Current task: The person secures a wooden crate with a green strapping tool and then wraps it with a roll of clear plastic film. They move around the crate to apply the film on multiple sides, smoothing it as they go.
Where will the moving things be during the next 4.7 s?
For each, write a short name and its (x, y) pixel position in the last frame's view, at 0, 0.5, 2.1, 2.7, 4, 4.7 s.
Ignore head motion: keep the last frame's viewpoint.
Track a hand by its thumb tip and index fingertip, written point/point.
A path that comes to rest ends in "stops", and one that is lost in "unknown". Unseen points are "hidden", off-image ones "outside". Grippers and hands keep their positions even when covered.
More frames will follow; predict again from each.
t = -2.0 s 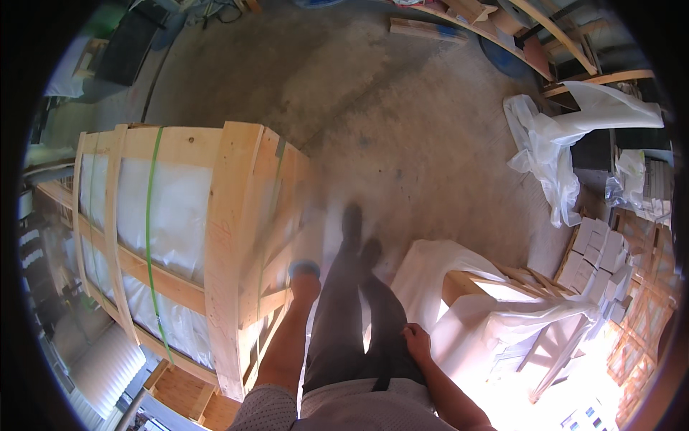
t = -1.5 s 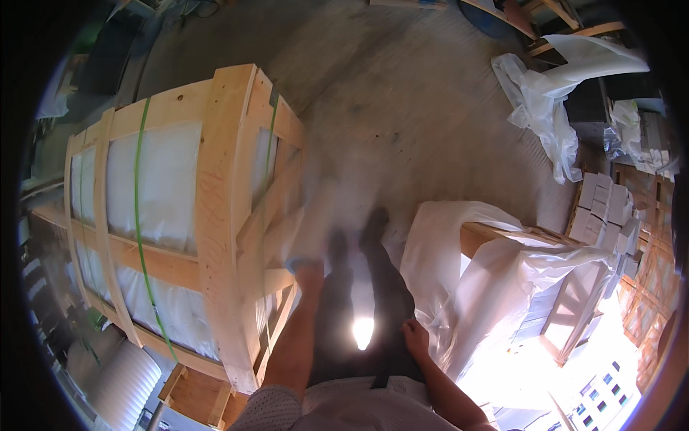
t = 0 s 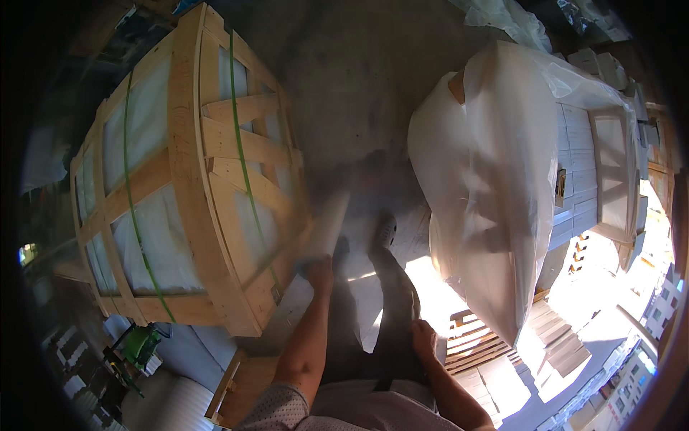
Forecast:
roll of clear stretch film with blue ends: (326, 228) (318, 261) (254, 289) (238, 297) (201, 299) (187, 299)
left hand: (328, 255)/(323, 258) (314, 302)/(306, 302) (240, 308)/(231, 301) (224, 312)/(220, 307) (193, 305)/(188, 298) (179, 305)/(174, 296)
right hand: (413, 325)/(412, 324) (370, 354)/(372, 353) (248, 374)/(250, 372) (225, 374)/(226, 371) (178, 354)/(179, 352) (168, 353)/(168, 351)

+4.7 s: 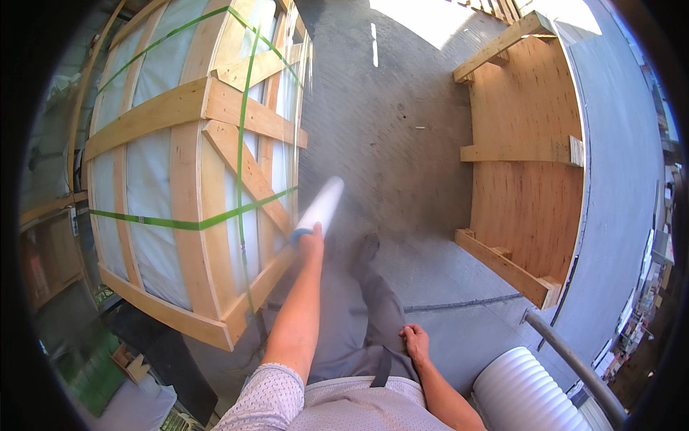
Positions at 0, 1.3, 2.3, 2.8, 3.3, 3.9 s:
roll of clear stretch film with blue ends: (320, 209) (308, 269) (270, 281) (258, 285) (237, 286) (215, 274)
left hand: (321, 226)/(312, 237) (302, 303)/(292, 303) (247, 298)/(237, 287) (237, 294)/(232, 284) (215, 294)/(211, 285) (190, 281)/(187, 271)
right hand: (406, 329)/(404, 329) (346, 369)/(343, 368) (254, 365)/(253, 363) (212, 350)/(211, 347) (187, 342)/(186, 338) (168, 332)/(168, 329)

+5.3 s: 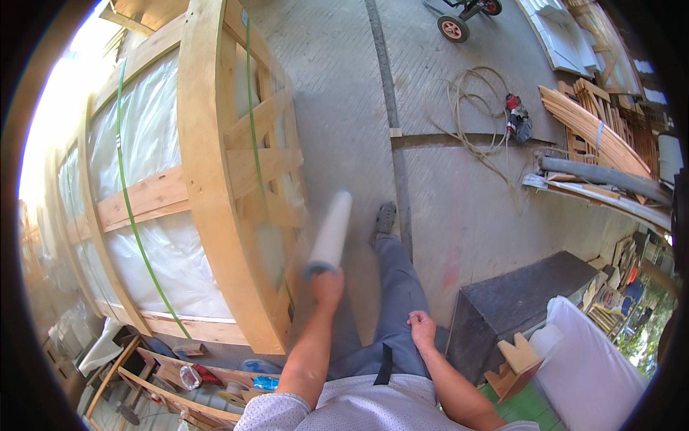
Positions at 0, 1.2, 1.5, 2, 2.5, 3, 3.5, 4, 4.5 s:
roll of clear stretch film with blue ends: (332, 234) (314, 279) (305, 286) (274, 287) (267, 300) (243, 294) (231, 298) (212, 299) (204, 297)
left hand: (340, 271)/(329, 279) (308, 310)/(297, 310) (295, 309)/(281, 308) (255, 313)/(247, 305) (245, 319)/(239, 313) (223, 310)/(217, 302) (206, 309)/(202, 303) (199, 312)/(194, 302) (182, 323)/(184, 315)
right hand: (414, 315)/(412, 315) (356, 372)/(354, 371) (337, 375)/(335, 373) (278, 379)/(277, 376) (241, 375)/(241, 373) (232, 379)/(230, 376) (211, 369)/(210, 367) (206, 344)/(204, 343) (259, 296)/(257, 295)

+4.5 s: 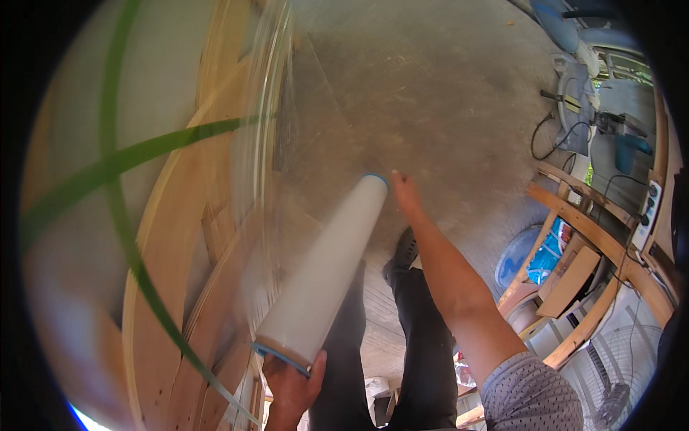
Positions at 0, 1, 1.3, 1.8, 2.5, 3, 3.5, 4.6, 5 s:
roll of clear stretch film with blue ends: (326, 269) (392, 359) (404, 382) (366, 419) outside (279, 426) (240, 419) (176, 400) (150, 391)
left hand: (324, 356)/(308, 336) (306, 426)/(315, 423) outside outside outside outside outside (134, 407)/(133, 396) (112, 397)/(111, 387)
right hand: (394, 172)/(395, 181) (490, 271)/(474, 276) (504, 291)/(489, 293) (472, 351)/(458, 349) (406, 391)/(395, 385) (357, 399)/(346, 395) (309, 409)/(299, 401) (231, 413)/(226, 401) (200, 403)/(195, 390)

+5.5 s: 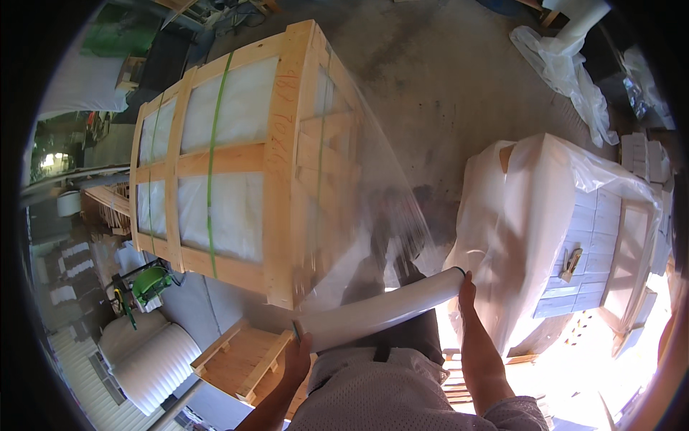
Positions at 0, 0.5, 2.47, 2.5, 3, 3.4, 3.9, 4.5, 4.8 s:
roll of clear stretch film with blue ends: (384, 310) (342, 317) (200, 302) (199, 302) (175, 292) (161, 271) (157, 247) (152, 213) (148, 201)
left hand: (306, 335)/(310, 339) (276, 336)/(271, 341) (162, 275)/(163, 274) (161, 275)/(162, 274) (142, 274)/(143, 271) (131, 255)/(134, 251) (129, 232)/(130, 227) (126, 206)/(131, 205) (125, 195)/(129, 193)
right hand: (470, 271)/(456, 279) (423, 295)/(411, 304) (251, 346)/(247, 339) (249, 346)/(245, 338) (219, 330)/(216, 322) (201, 309)/(197, 301) (191, 281)/(188, 274) (176, 244)/(176, 236) (167, 230)/(169, 221)

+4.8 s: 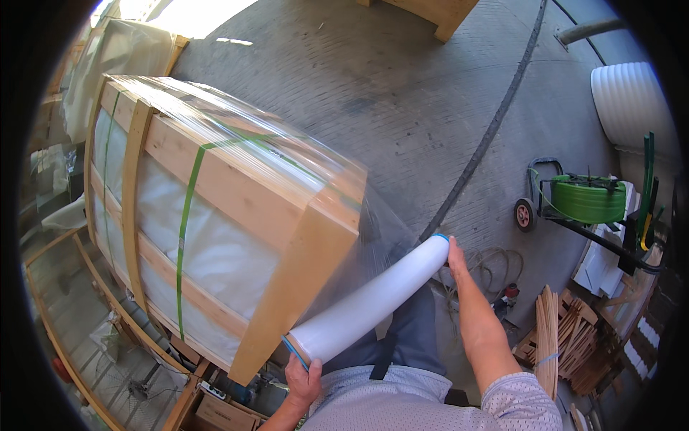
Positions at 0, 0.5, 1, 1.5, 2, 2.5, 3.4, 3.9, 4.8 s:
roll of clear stretch film with blue ends: (374, 303) (358, 337) (333, 367) (311, 381) (281, 372) (238, 352) (191, 342) (172, 321) (128, 279)
left hand: (317, 359)/(315, 349) (289, 379)/(290, 371) (267, 389)/(271, 382) (254, 399)/(255, 393) (235, 392)/(235, 384) (198, 365)/(194, 358) (153, 337)/(150, 330) (135, 310)/(133, 301) (100, 263)/(100, 254)
right hand: (452, 235)/(442, 246) (447, 288)/(434, 293) (423, 337)/(414, 337) (395, 363)/(386, 362) (352, 359)/(345, 357) (296, 353)/(289, 351) (240, 366)/(237, 357) (213, 354)/(212, 346) (159, 316)/(161, 308)

